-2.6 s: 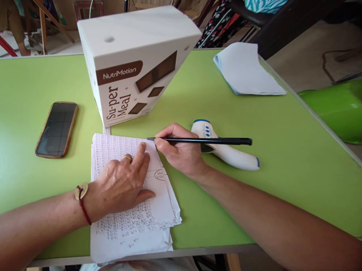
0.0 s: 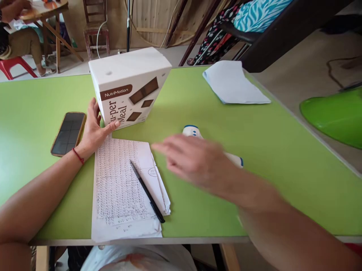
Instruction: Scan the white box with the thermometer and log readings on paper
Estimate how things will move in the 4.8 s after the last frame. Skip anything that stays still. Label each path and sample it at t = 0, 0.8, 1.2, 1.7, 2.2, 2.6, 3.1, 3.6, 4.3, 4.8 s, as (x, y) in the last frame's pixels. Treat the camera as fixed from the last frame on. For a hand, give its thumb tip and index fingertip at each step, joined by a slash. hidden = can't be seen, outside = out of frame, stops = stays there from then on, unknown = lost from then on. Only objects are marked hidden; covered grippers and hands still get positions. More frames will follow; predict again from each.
white NutriMotion box: hidden (131, 103) (137, 104) (136, 104) (136, 103) (136, 103) (120, 84) (126, 92) (135, 89) (135, 89)
white and blue infrared thermometer: (195, 134) (164, 156) (155, 153) (156, 152) (157, 152) (156, 152) (178, 129) (189, 129) (196, 134) (196, 134)
black pen: (148, 191) (148, 191) (148, 191) (148, 191) (148, 191) (148, 191) (148, 191) (148, 191) (154, 184) (173, 157)
right hand: (167, 155)/(154, 153) (156, 164)/(158, 160) (147, 162)/(152, 159) (146, 162)/(154, 163) (148, 160)/(144, 159) (146, 161)/(147, 159) (170, 144)/(174, 138) (184, 141)/(191, 135) (149, 175)/(138, 171) (161, 146)/(161, 135)

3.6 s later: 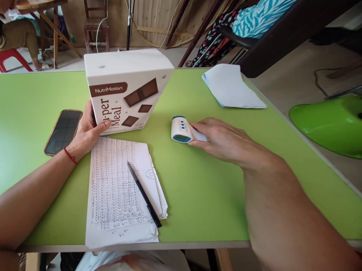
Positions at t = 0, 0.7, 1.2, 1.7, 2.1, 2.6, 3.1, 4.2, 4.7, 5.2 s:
white NutriMotion box: (126, 90) (134, 88) stops
white and blue infrared thermometer: (188, 131) (195, 137) stops
black pen: (144, 194) (152, 187) (172, 160) (184, 150) (180, 153) stops
left hand: (113, 124)/(105, 96) (118, 137)/(119, 130) (135, 160)/(135, 159) (126, 166)/(129, 166) (127, 167)/(134, 163) stops
right hand: (183, 143)/(190, 137) (146, 178)/(135, 173) (160, 148)/(160, 137) (150, 148)/(150, 146) (147, 148)/(150, 151) (147, 148)/(150, 152) (146, 148)/(150, 153) (148, 148)/(151, 152) stops

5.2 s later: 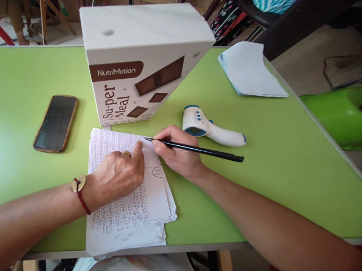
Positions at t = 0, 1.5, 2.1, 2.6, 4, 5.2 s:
white NutriMotion box: (140, 66) (140, 66) (134, 70) (152, 89) (143, 89) (135, 70)
white and blue infrared thermometer: (210, 129) (210, 129) (198, 124) (276, 137) (171, 161) (193, 120)
black pen: (195, 149) (162, 190) (155, 193) stops
left hand: (128, 162)/(136, 156) (119, 125)/(100, 110) (121, 115)/(101, 86) (125, 123)/(107, 105) (123, 120)/(107, 104) (110, 115)/(107, 85)
right hand: (154, 140)/(157, 146) (150, 170)/(138, 170) (188, 138)/(195, 119) (219, 162)/(213, 147) (160, 171)/(160, 171) (193, 130)/(188, 126)

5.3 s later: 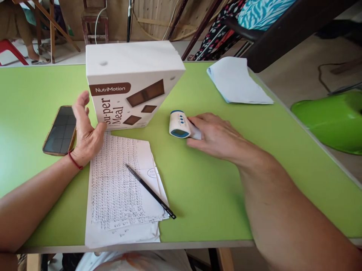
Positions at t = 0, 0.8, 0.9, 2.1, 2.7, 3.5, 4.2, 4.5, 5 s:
black pen: (150, 191) (163, 155) (171, 161) (181, 154) (182, 154) stops
right hand: (188, 137)/(185, 130) (161, 152)/(160, 138) (160, 153)/(160, 143) (149, 149)/(149, 149) (150, 148)/(150, 149) (150, 148)/(151, 150) stops

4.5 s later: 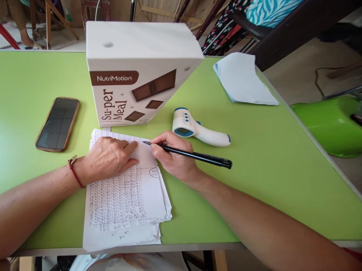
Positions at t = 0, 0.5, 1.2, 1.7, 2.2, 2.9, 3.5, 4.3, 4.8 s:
white NutriMotion box: (138, 74) (138, 74) (138, 74) (133, 77) (139, 71) (143, 99) (143, 98) (145, 75) (140, 78)
white and blue infrared thermometer: (197, 129) (197, 129) (197, 129) (197, 129) (247, 111) (157, 161) (158, 161) (178, 154) (178, 126)
black pen: (187, 154) (187, 153) (161, 184) (159, 180) stops
left hand: (136, 161)/(130, 149) (136, 161)/(129, 149) (114, 114)/(93, 97) (119, 116)/(106, 93) (116, 117)/(102, 101) (123, 127)/(106, 110) (123, 126)/(107, 109) (121, 121)/(102, 95) (114, 118)/(102, 88)
right hand: (152, 145)/(152, 147) (153, 145)/(154, 148) (152, 163)/(139, 162) (184, 137)/(181, 120) (199, 139)/(208, 123) (146, 175)/(156, 174) (146, 174)/(155, 175) (161, 168)/(164, 164) (177, 137)/(173, 128)

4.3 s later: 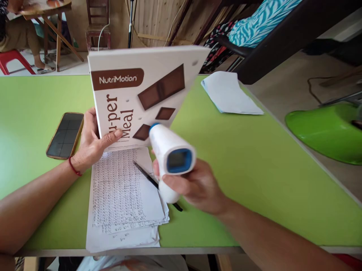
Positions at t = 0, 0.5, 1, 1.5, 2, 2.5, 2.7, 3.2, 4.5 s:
white and blue infrared thermometer: (171, 160) (174, 136) (179, 140) stops
black pen: (156, 184) (156, 184) (156, 184) (166, 153) (184, 162) (180, 161) stops
right hand: (158, 173)/(161, 170) (175, 146)/(171, 138) (169, 154)/(166, 145) (166, 155)/(158, 143) (153, 156)/(148, 153) (151, 155)/(149, 156) stops

